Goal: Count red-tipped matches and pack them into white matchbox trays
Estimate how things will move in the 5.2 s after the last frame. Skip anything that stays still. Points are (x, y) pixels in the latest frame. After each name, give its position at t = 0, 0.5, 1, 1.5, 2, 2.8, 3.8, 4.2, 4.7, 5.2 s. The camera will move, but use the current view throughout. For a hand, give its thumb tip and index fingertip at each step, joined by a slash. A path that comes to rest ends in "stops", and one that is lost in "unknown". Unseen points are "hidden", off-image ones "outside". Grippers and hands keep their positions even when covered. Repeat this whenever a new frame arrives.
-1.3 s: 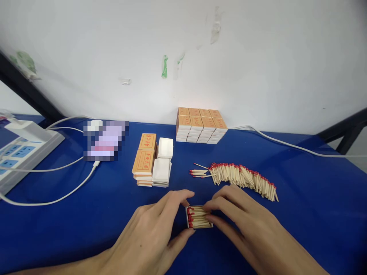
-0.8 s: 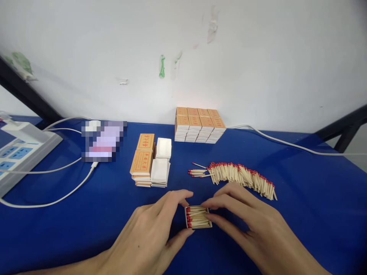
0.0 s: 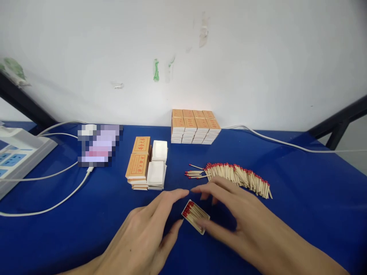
white matchbox tray filled with matches: (196, 217) (194, 211) (186, 168) (176, 155) stops
small bunch of red-tipped matches: (196, 174) (196, 174) (196, 174) (196, 174) (196, 174) (190, 173) (186, 181) (186, 181) (186, 182) (191, 179)
left hand: (175, 217)/(187, 192) (175, 215)/(185, 193) (176, 224)/(187, 222) (179, 226)/(188, 235) (177, 224)/(185, 233) (178, 225)/(186, 236) (177, 216)/(189, 193) (177, 216)/(184, 197) stops
right hand: (199, 217)/(191, 193) (197, 229)/(189, 201) (186, 179)/(183, 162) (176, 162)/(175, 150) (190, 172)/(194, 165) (186, 173)/(191, 175) (196, 181)/(198, 187) (187, 185)/(182, 177) (184, 182)/(187, 185) (191, 175)/(196, 182)

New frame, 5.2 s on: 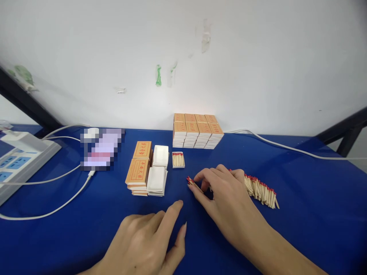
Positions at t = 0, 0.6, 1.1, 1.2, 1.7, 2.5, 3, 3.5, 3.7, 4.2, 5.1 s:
left hand: (177, 224)/(185, 205) (181, 228)/(187, 208) (196, 250)/(198, 207) (196, 259)/(200, 205) (198, 257)/(201, 201) (199, 254)/(199, 209) (201, 255)/(199, 208) (201, 251)/(196, 207) (200, 249)/(196, 207) (202, 251)/(198, 209) (202, 255)/(196, 211)
right hand: (193, 181)/(198, 188) (193, 179)/(197, 187) (212, 171)/(215, 179) (213, 174)/(215, 183) (206, 177)/(211, 188) (209, 176)/(213, 188) (204, 175)/(209, 186) (199, 179)/(202, 187) (199, 180)/(202, 188) (204, 193)/(202, 184) (206, 188)/(203, 182)

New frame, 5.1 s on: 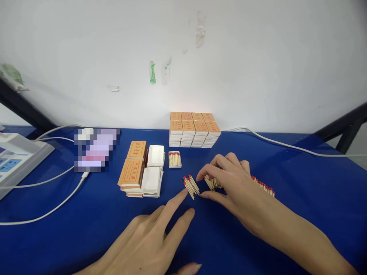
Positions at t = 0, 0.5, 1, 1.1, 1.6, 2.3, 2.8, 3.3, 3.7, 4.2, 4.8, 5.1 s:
red-tipped match: hidden hidden hidden hidden hidden (204, 181) (195, 182) hidden hidden hidden hidden hidden
left hand: (197, 259)/(192, 212) (199, 265)/(195, 214) outside/(200, 214) outside/(200, 214) outside/(197, 222) (197, 269)/(198, 223) outside/(198, 224) outside/(199, 224) outside/(197, 223) outside/(198, 224) (203, 274)/(197, 221) outside/(197, 222)
right hand: (203, 188)/(200, 183) (202, 188)/(200, 181) (206, 176)/(205, 177) (208, 172)/(209, 177) (211, 177)/(213, 187) (209, 177)/(213, 189) (198, 179)/(203, 188) (202, 177)/(207, 188) (200, 176)/(204, 186) (200, 179)/(203, 187) (209, 174)/(212, 179) (213, 175)/(217, 184)

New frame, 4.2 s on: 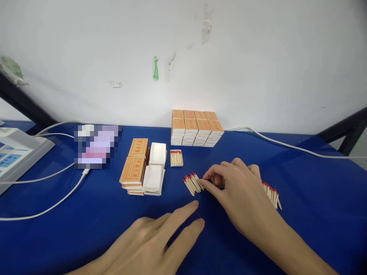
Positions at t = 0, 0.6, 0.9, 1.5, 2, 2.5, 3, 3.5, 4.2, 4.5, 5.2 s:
red-tipped match: hidden hidden hidden (211, 177) (202, 178) (200, 181) (200, 180) (200, 180) (200, 180) hidden hidden
left hand: outside/(199, 223) (205, 273)/(199, 220) outside/(199, 221) (203, 273)/(199, 220) (204, 271)/(199, 220) outside/(199, 223) (205, 274)/(198, 221) (201, 267)/(198, 220) (201, 273)/(198, 222) outside/(200, 224) outside/(198, 224)
right hand: (201, 178)/(205, 186) (211, 173)/(214, 178) (215, 174)/(219, 183) (217, 172)/(219, 186) (206, 175)/(209, 183) (200, 173)/(203, 182) (204, 170)/(213, 184) (207, 186)/(219, 201) (215, 190)/(219, 199) (203, 176)/(206, 187) (203, 176)/(204, 185)

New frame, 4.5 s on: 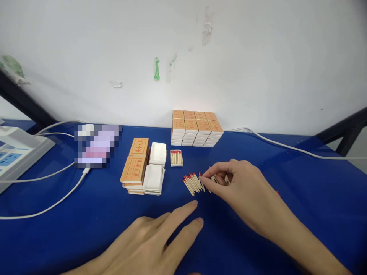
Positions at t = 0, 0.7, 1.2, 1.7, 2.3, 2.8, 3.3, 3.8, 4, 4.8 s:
left hand: outside/(200, 223) (202, 274)/(198, 223) (204, 272)/(198, 221) (202, 270)/(197, 220) (203, 272)/(198, 221) (207, 274)/(199, 218) (200, 259)/(197, 216) (190, 249)/(193, 205) (191, 249)/(195, 200) (191, 248)/(197, 199)
right hand: (203, 175)/(206, 186) (203, 176)/(203, 185) (201, 176)/(201, 184) (210, 181)/(209, 190) (208, 176)/(210, 179) (194, 172)/(200, 181) (216, 183)/(223, 194) (206, 181)/(208, 192) (201, 180)/(204, 192) (208, 176)/(209, 184)

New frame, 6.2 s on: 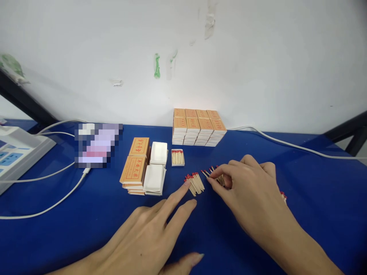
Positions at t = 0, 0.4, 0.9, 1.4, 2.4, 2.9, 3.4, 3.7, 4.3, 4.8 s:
red-tipped match: hidden hidden (208, 175) (205, 174) (207, 173) (200, 174) hidden hidden hidden hidden
right hand: (212, 177)/(213, 185) (204, 180)/(206, 191) (210, 173)/(212, 180) (206, 173)/(208, 184) (215, 176)/(217, 187) (206, 178)/(208, 189) (205, 179)/(207, 189) (204, 176)/(204, 182) (206, 179)/(207, 189) (205, 179)/(206, 191)

